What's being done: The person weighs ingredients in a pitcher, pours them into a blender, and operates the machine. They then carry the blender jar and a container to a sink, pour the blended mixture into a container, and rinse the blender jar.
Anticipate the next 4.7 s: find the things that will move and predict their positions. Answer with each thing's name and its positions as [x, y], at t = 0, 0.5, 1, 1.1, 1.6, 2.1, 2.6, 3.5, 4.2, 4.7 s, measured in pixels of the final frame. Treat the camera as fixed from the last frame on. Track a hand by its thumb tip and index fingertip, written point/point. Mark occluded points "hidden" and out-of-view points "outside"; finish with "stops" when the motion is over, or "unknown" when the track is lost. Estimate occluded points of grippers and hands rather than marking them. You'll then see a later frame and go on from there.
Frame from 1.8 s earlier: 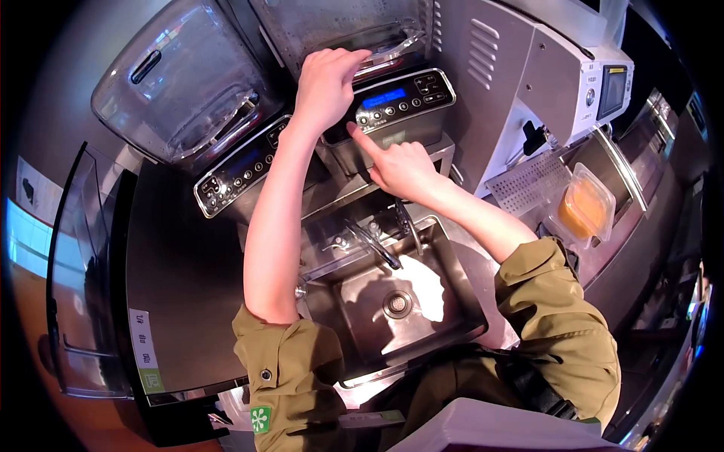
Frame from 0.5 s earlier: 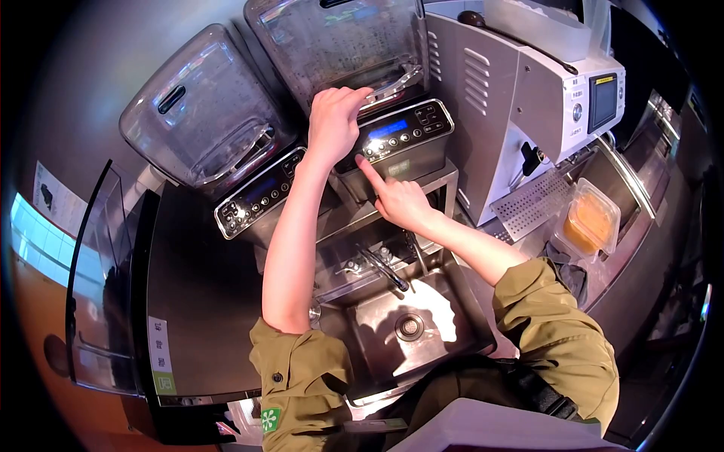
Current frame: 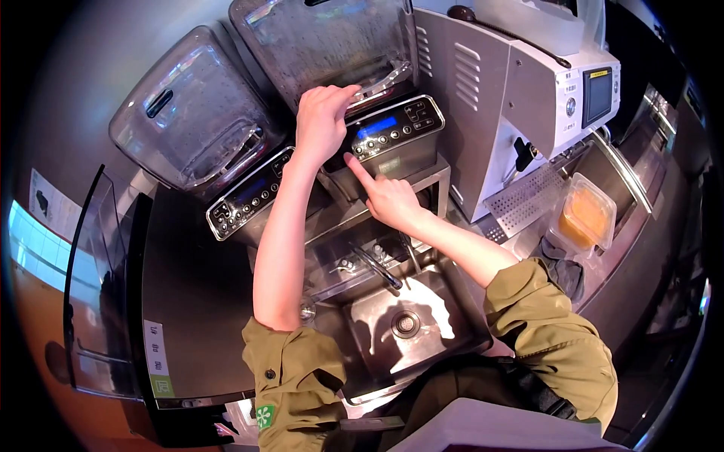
clear blender sound cover: [326, 47] [327, 45] [328, 42] [328, 40] outside outside [383, 51] [383, 51] [383, 51] hidden
clear blender jar: hidden hidden hidden hidden [335, 31] [355, 54] [491, 336] [627, 332] [662, 272] [656, 227]
black blender jar lid: hidden hidden hidden hidden outside outside [450, 287] [499, 294] stops
clear container of orange fruit: [586, 215] [586, 215] [586, 215] [586, 215] [586, 215] [586, 215] [586, 215] [586, 215] [583, 213] [580, 295]
clear plastic container lid: [592, 211] [592, 211] [592, 211] [592, 211] [592, 211] [592, 211] [592, 211] [592, 211] [587, 211] [585, 293]
left hand: [345, 104]/[355, 92] [344, 104]/[354, 91] [344, 104]/[359, 80] [344, 102]/[364, 77] outside outside [528, 270]/[527, 250] [460, 289]/[454, 288] [583, 222]/[581, 226] [579, 316]/[577, 318]
right hand: [374, 198]/[354, 156] [376, 195]/[353, 156] [373, 198]/[354, 154] [373, 198]/[354, 154] [400, 79]/[423, 36] [418, 38]/[426, 44] [513, 345]/[522, 339] [628, 364]/[632, 364] [667, 299]/[670, 291] [672, 244]/[673, 244]

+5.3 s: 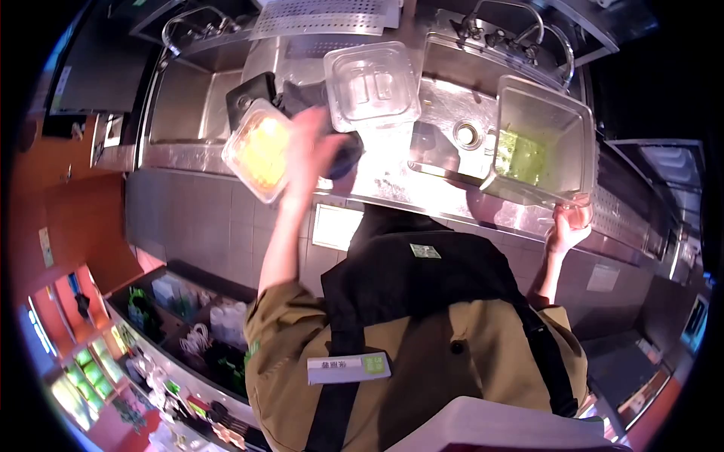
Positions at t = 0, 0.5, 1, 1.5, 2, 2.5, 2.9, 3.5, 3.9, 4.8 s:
clear blender jar: [541, 145] [540, 134] [541, 131] [573, 154] [543, 149] [522, 123] [518, 103] [511, 100] [517, 105] [558, 144]
clear square plastic container: [371, 86] [301, 113] [371, 94] [470, 90] [491, 130] [483, 125] [486, 124] [489, 118] [489, 114] [467, 94]
left hand: [338, 136]/[322, 106] [306, 174]/[306, 152] [344, 149]/[324, 135] [442, 109]/[473, 96] [474, 133]/[476, 113] [477, 139]/[475, 116] [477, 138]/[475, 117] [479, 124]/[476, 105] [479, 124]/[474, 104] [455, 104]/[445, 80]
right hand: [557, 208]/[569, 198] [567, 192]/[576, 181] [564, 187]/[570, 179] [593, 209]/[597, 206] [570, 177]/[580, 171] [538, 129]/[546, 120] [510, 108]/[513, 105] [513, 94]/[516, 94] [524, 93]/[527, 96] [592, 176]/[596, 179]

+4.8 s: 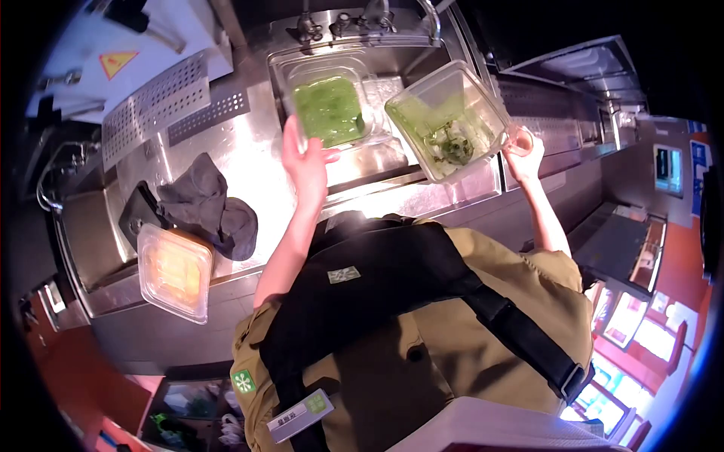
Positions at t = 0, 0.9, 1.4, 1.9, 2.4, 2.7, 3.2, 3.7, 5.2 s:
clear blender jar: [449, 122] [386, 119] [385, 118] [389, 111] [416, 114] [427, 109] [435, 118] [415, 127] [197, 207]
clear square plastic container: [329, 106] [356, 49] [369, 51] [357, 58] [281, 130] [261, 169] [260, 169] [249, 175] [226, 193]
left hand: [315, 139]/[295, 115] [328, 104]/[301, 67] [331, 101]/[314, 62] [327, 103]/[299, 74] [259, 197]/[232, 172] [248, 221]/[227, 204] [246, 214]/[230, 200] [245, 216]/[238, 205] [243, 215]/[217, 196]
right hand: [501, 134]/[507, 134] [423, 133]/[433, 131] [414, 133]/[428, 133] [424, 135]/[434, 131] [454, 136]/[464, 125] [470, 130]/[475, 125] [472, 152]/[479, 149] [467, 151]/[471, 143] [198, 207]/[182, 198]

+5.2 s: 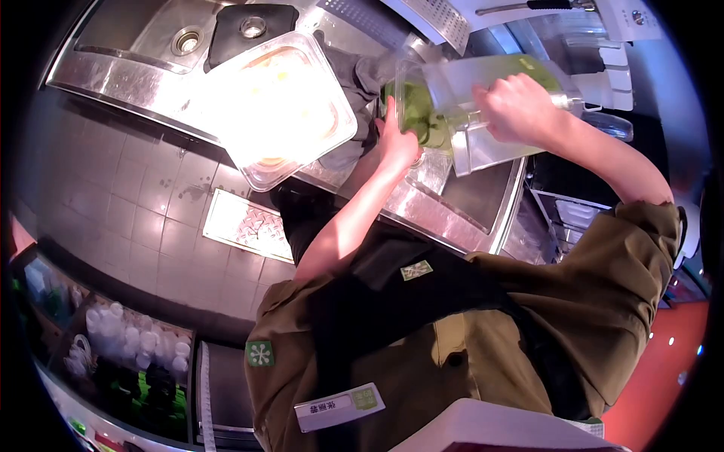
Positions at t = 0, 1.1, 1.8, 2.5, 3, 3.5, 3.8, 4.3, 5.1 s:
clear blender jar: [498, 111] [468, 117] [474, 128] [486, 126] [494, 124] [508, 132] [525, 147] [547, 175] [455, 157]
clear square plastic container: [412, 108] [407, 106] [405, 109] [410, 106] [406, 105] [411, 106] [418, 106] [434, 112] [437, 127]
left hand: [408, 136]/[387, 101] [415, 141]/[388, 102] [414, 135]/[387, 104] [412, 138]/[398, 120] [411, 136]/[402, 130] [412, 134]/[403, 131] [414, 126]/[404, 133] [413, 130]/[406, 134] [437, 158]/[422, 148]
right hand: [499, 112]/[486, 91] [499, 108]/[495, 100] [487, 88]/[490, 84] unknown

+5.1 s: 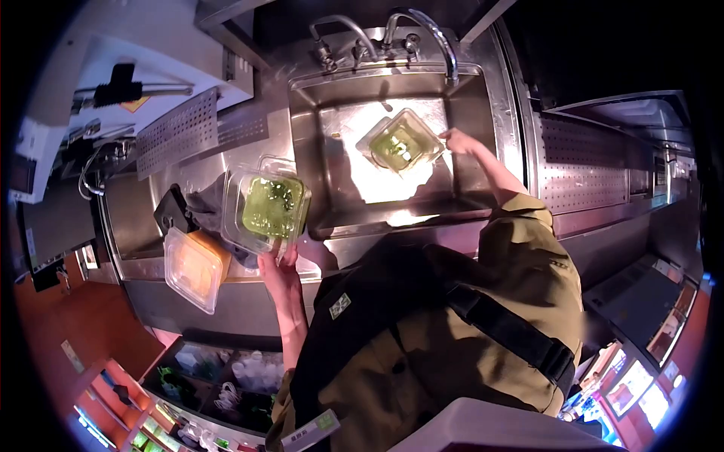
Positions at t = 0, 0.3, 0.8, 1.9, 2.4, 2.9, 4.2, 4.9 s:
clear square plastic container: [267, 208] [277, 195] [280, 191] [265, 183] [285, 191] [299, 187] [302, 171] [322, 175]
left hand: [270, 248]/[266, 239] [279, 239]/[278, 230] [294, 231]/[290, 228] [289, 215]/[285, 222] [300, 226]/[296, 229] [319, 218]/[313, 222] [327, 204]/[322, 204] [338, 215]/[329, 206]
right hand: [447, 137]/[438, 131] [416, 55]/[416, 43] [423, 116]/[419, 120] [434, 106]/[425, 105] [309, 149]/[313, 156] [341, 161]/[338, 165] [349, 179]/[353, 183] [375, 118]/[377, 138]

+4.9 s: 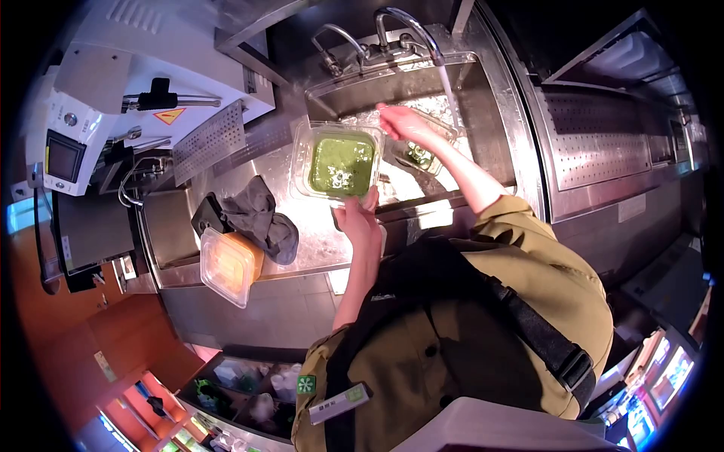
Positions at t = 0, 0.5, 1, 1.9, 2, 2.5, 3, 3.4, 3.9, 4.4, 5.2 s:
clear blender jar: [428, 145] [422, 143] [437, 124] [434, 131] [434, 131] [434, 131] [434, 131] [434, 131] [434, 131] [434, 131] hidden
clear container of orange fruit: [231, 266] [231, 266] [231, 266] [231, 266] [231, 266] [231, 266] [231, 266] [229, 267] [296, 324] [584, 352] [676, 311]
clear square plastic container: [338, 163] [323, 165] [295, 226] [231, 355] [231, 344] [211, 330] [207, 332] [209, 349] [235, 358] [542, 327] [698, 257]
clear plastic container lid: [226, 268] [226, 268] [226, 268] [225, 272] [225, 272] [205, 323] [205, 333] [211, 346] [235, 351] [544, 326] [700, 260]
left hand: [355, 197]/[348, 191] [341, 200]/[336, 205] [316, 272]/[314, 274] [246, 376]/[242, 371] [245, 364]/[244, 365] [224, 348]/[226, 344] [220, 350]/[218, 343] [220, 370]/[217, 363] [242, 381]/[236, 373] [508, 357]/[507, 347] [697, 251]/[697, 249]
right hand: [378, 107]/[384, 125] [438, 163]/[445, 180] [457, 131]/[466, 143] [230, 256]/[237, 246] [229, 250]/[232, 239] [199, 309]/[203, 298] [204, 326]/[201, 309] [236, 263]/[240, 251] [323, 333]/[331, 324] [581, 370]/[581, 366] [672, 321]/[669, 321]

